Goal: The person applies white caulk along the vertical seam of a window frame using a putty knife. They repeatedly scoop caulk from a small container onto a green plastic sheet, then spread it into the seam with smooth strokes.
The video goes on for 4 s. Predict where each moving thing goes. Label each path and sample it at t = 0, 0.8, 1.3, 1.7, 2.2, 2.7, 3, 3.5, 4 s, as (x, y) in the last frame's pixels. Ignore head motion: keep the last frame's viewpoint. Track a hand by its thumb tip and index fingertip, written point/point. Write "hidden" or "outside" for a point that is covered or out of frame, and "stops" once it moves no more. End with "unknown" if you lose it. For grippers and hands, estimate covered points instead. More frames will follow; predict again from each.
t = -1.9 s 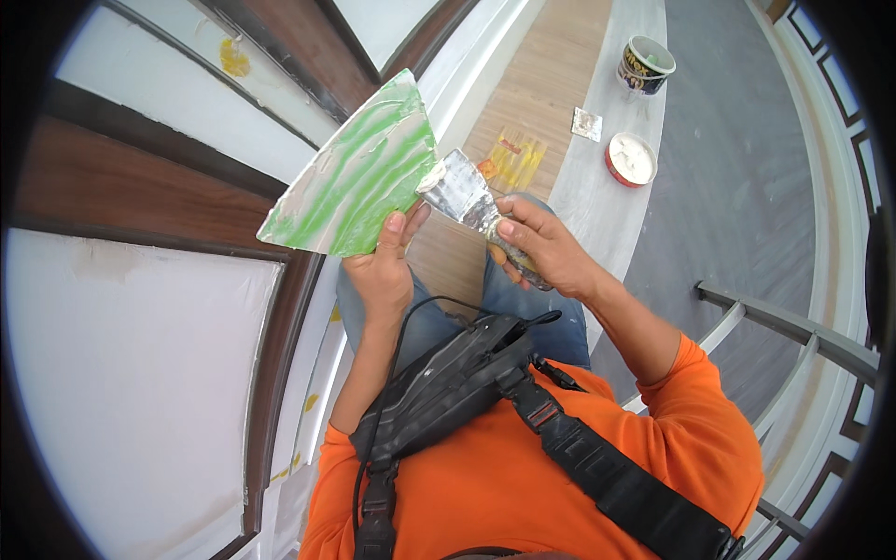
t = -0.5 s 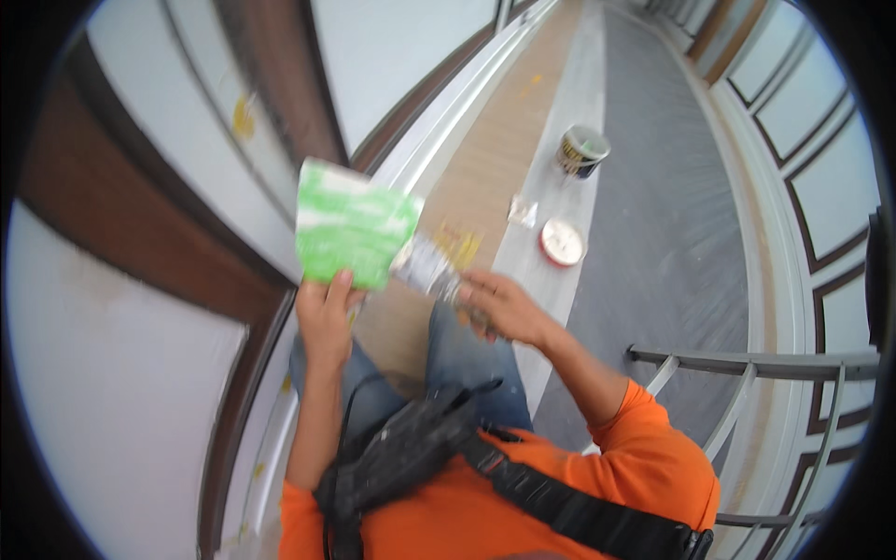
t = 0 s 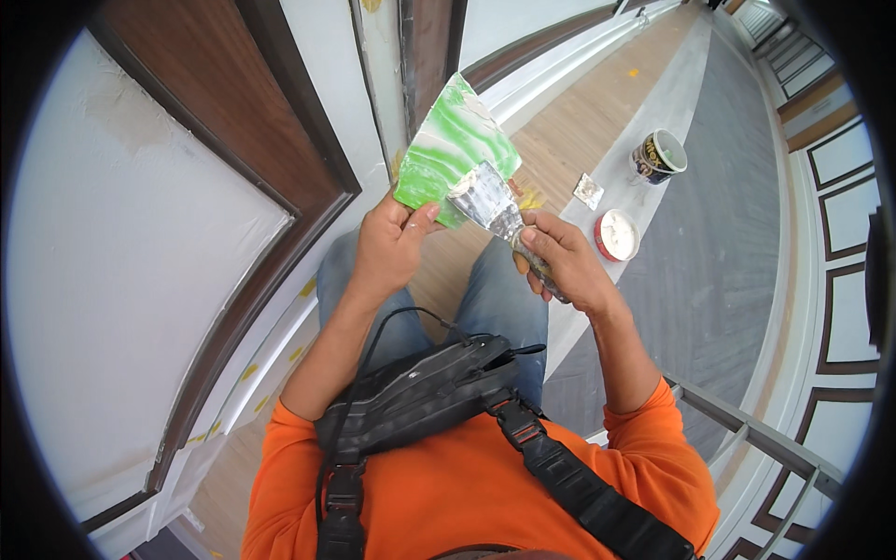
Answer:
green plastic sheet: (454, 147) (441, 163) (447, 207) (428, 163) (422, 173) (428, 229) (429, 226) stops
metal putty knife: (508, 225) (539, 223) (527, 195) (516, 226) (493, 206) (493, 109) (471, 33) outside (465, 32)
left hand: (434, 207)/(441, 188) (416, 211)/(422, 192) (419, 237)/(421, 214) (402, 206)/(408, 190) (399, 215)/(399, 183) (407, 251)/(412, 238) stops
right hand: (527, 229)/(508, 232) (555, 227)/(538, 223) (551, 201)/(524, 196) (534, 226)/(521, 232) (513, 211)/(493, 208) (517, 140)/(505, 104) (499, 54)/(477, 26) outside (494, 68)/(477, 27)

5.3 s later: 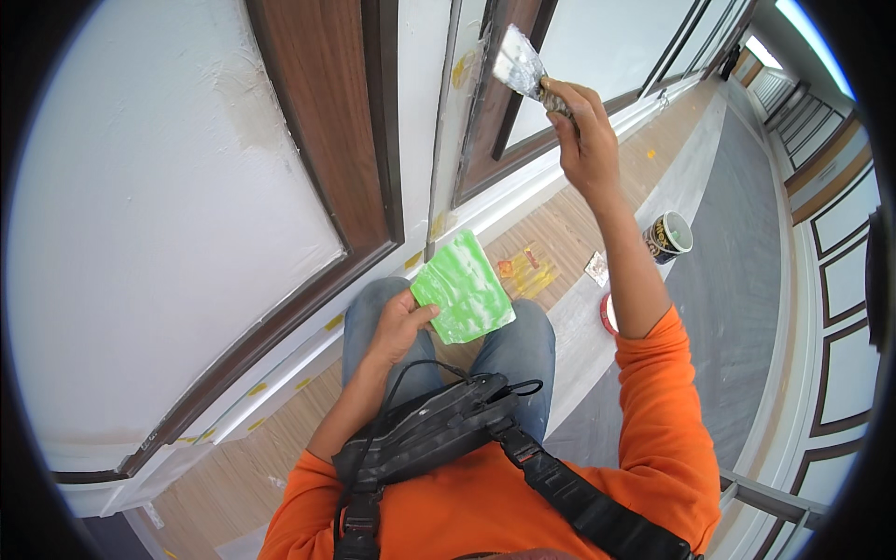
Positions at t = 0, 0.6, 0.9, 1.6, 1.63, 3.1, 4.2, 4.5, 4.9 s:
green plastic sheet: (462, 290) (463, 291) (463, 290) (463, 294) (463, 295) (431, 316) (429, 307) stops
metal putty knife: (539, 87) (540, 95) (504, 84) (463, 191) (462, 195) (458, 217) (507, 139) (515, 135) (480, 164)
left hand: (436, 307)/(442, 292) (438, 308)/(443, 295) (436, 309)/(443, 296) (439, 310)/(443, 299) (439, 311)/(444, 300) (406, 332)/(411, 319) (395, 322)/(402, 302) stops
right hand: (555, 111)/(550, 79) (556, 127)/(546, 95) (521, 126)/(515, 90) (475, 223)/(476, 191) (474, 226)/(475, 195) (465, 240)/(464, 212) (525, 156)/(514, 137) (539, 152)/(523, 132) (492, 192)/(492, 164)

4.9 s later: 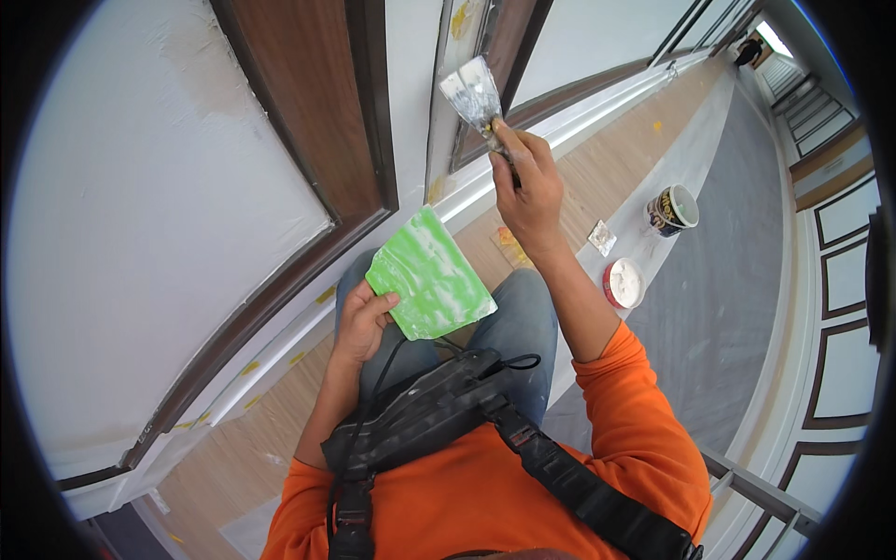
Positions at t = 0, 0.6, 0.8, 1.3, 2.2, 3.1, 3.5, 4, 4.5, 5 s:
metal putty knife: (486, 125) (471, 146) (479, 82) (455, 182) (520, 101) (480, 131) (495, 46) (458, 168) (523, 126) (503, 55)
left hand: (394, 294)/(400, 271) (392, 296)/(399, 272) (391, 295)/(398, 271) (383, 304)/(390, 275) (384, 303)/(393, 273) (382, 303)/(391, 273) (383, 303)/(391, 273) (383, 303)/(391, 274) (380, 301)/(387, 270) (376, 301)/(383, 269)
right hand: (498, 155)/(500, 125) (477, 175)/(483, 141) (483, 128)/(494, 88) (463, 208)/(465, 179) (550, 110)/(531, 92) (488, 160)/(493, 125) (492, 83)/(504, 43) (465, 197)/(469, 166) (528, 154)/(530, 127) (501, 99)/(509, 61)

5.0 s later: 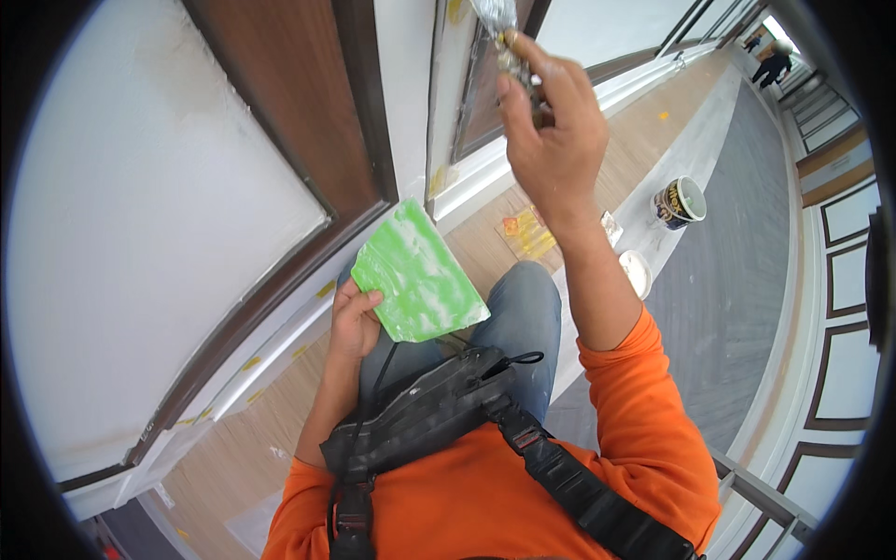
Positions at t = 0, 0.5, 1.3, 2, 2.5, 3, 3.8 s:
green plastic sheet: (417, 274) (410, 277) (411, 275) (469, 244) (491, 250) (466, 223) (437, 244)
metal putty knife: (507, 41) (469, 138) (484, 233) (537, 249) (557, 253) (572, 251) (572, 113)
left hand: (377, 296)/(383, 263) (369, 302)/(374, 266) (368, 297)/(376, 261) (436, 229)/(450, 220) (457, 248)/(469, 229) (430, 238)/(439, 210) (414, 259)/(421, 244)
right hand: (505, 86)/(513, 47) (473, 171)/(478, 139) (487, 245)/(486, 225) (536, 274)/(547, 246) (557, 273)/(560, 250) (575, 268)/(571, 248) (581, 149)/(588, 106)

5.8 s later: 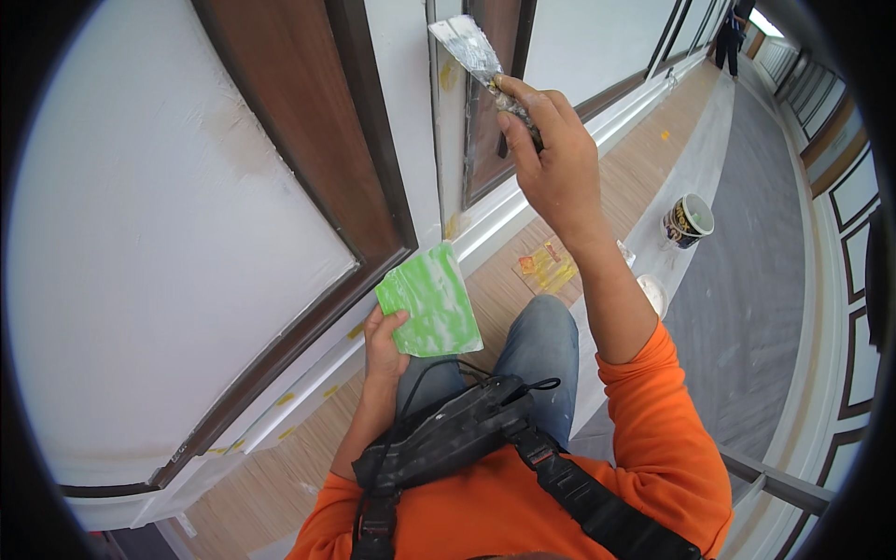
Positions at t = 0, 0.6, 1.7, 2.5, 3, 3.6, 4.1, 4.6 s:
green plastic sheet: (428, 302) (419, 311) (417, 310) (408, 313) (399, 324) (398, 324) (408, 306) (428, 275)
metal putty knife: (493, 83) (476, 185) (467, 136) (472, 221) (455, 220) (446, 173) (508, 199) (509, 251)
left hand: (403, 313)/(407, 292) (391, 324)/(392, 301) (389, 324)/(390, 299) (381, 330)/(380, 305) (370, 343)/(369, 313) (370, 343)/(369, 314) (379, 320)/(381, 292) (394, 276)/(410, 245)
right hand: (505, 126)/(504, 91) (483, 212)/(488, 182) (472, 170)/(479, 139) (482, 237)/(475, 212) (463, 233)/(459, 211) (453, 193)/(455, 167) (519, 223)/(509, 192) (526, 264)/(511, 246)

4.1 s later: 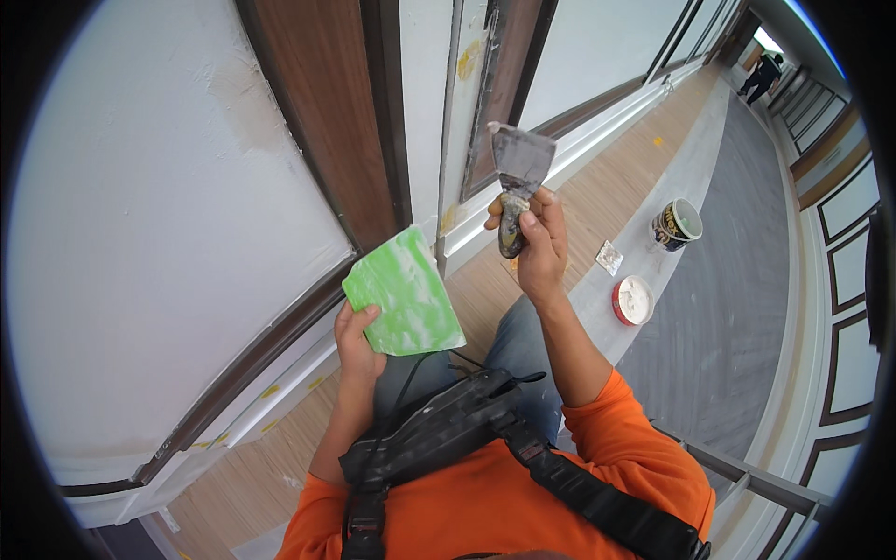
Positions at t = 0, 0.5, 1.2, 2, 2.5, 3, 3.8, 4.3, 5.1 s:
green plastic sheet: (405, 295) (430, 265) (412, 308) (407, 309) (400, 307) (405, 309) (403, 308) stops
metal putty knife: (517, 192) (512, 244) (481, 232) (451, 253) (447, 243) (450, 236) (456, 204) (456, 172) (522, 121)
left hand: (375, 309)/(377, 280) (395, 264)/(412, 233) (379, 315)/(391, 286) (377, 315)/(388, 286) (372, 313)/(383, 278) stops
right hand: (526, 217)/(518, 185) (528, 258)/(516, 239) (487, 256)/(481, 232) (455, 267)/(453, 250) (448, 258)/(448, 241) (452, 252)/(454, 235) (457, 223)/(460, 202) (458, 196)/(462, 173) (513, 150)/(522, 119)

